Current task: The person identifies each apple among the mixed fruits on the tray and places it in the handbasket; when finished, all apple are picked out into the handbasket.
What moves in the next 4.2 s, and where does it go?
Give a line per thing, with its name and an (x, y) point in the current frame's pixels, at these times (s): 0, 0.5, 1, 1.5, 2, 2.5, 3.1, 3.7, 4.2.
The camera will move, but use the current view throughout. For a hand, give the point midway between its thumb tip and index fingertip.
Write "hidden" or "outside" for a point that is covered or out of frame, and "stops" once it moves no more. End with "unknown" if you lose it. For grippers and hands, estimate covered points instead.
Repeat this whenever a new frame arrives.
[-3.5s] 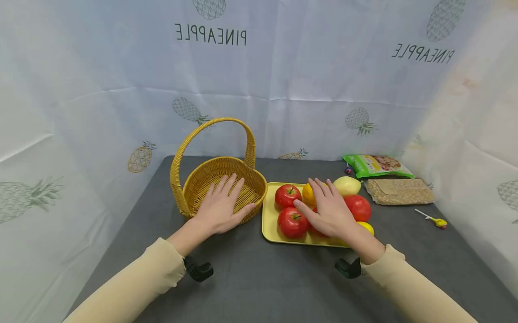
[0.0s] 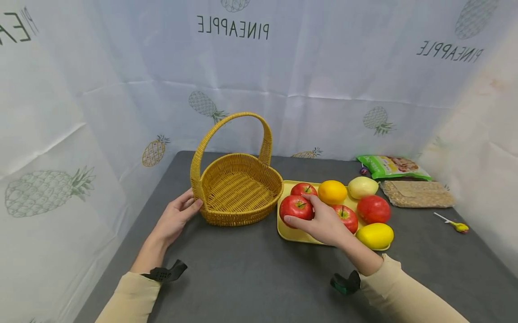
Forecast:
red apple: (295, 209) (290, 196) (283, 186) (278, 181) (272, 177) (264, 173) (258, 169) (251, 169) (246, 172)
right hand: (296, 207) (289, 194) (283, 183) (278, 179) (271, 174) (263, 169) (257, 165) (250, 165) (244, 169)

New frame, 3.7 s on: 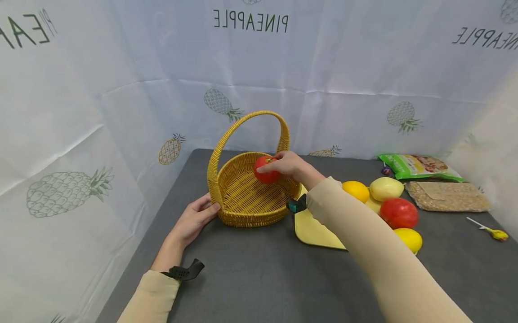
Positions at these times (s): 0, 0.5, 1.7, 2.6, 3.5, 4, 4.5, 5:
red apple: (323, 208) (323, 208) (323, 208) (323, 208) (323, 208) (320, 202) (315, 205) (307, 205)
right hand: (266, 165) (260, 168) (268, 165) (314, 176) (328, 188) (325, 189) (319, 194) (307, 198)

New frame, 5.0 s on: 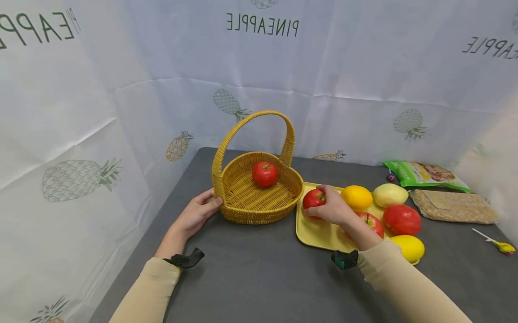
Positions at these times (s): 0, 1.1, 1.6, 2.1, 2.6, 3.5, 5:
red apple: (315, 202) (320, 191) (315, 180) (298, 173) (292, 170) (278, 163) (248, 173)
right hand: (312, 200) (321, 190) (316, 175) (300, 169) (291, 167) (279, 158) (245, 169)

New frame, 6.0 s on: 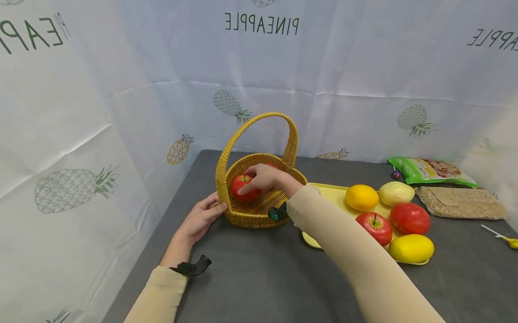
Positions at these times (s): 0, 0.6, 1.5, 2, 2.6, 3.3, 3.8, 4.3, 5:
right hand: (240, 184) (236, 186) (246, 184) (262, 185) (298, 206) (339, 221) (362, 221) (375, 221) (362, 221)

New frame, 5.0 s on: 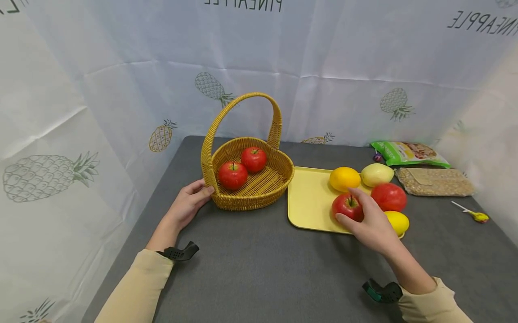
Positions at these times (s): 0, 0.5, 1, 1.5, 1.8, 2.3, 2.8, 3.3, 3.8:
red apple: (347, 209) (339, 209) (338, 209) (333, 211) (331, 210) (325, 209) (319, 205) (315, 196) (310, 185)
right hand: (344, 202) (334, 205) (336, 203) (334, 205) (333, 204) (325, 205) (319, 202) (317, 192) (313, 183)

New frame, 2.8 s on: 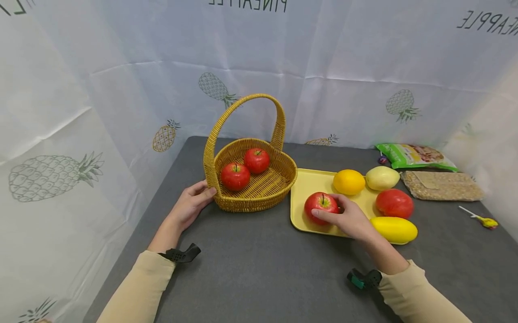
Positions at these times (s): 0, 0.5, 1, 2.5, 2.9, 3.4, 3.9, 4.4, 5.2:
red apple: (321, 209) (319, 201) (314, 190) (285, 174) (279, 174) (270, 177) (266, 180) (261, 183) (248, 187)
right hand: (322, 204) (320, 195) (316, 185) (285, 170) (279, 169) (269, 173) (263, 177) (259, 176) (248, 186)

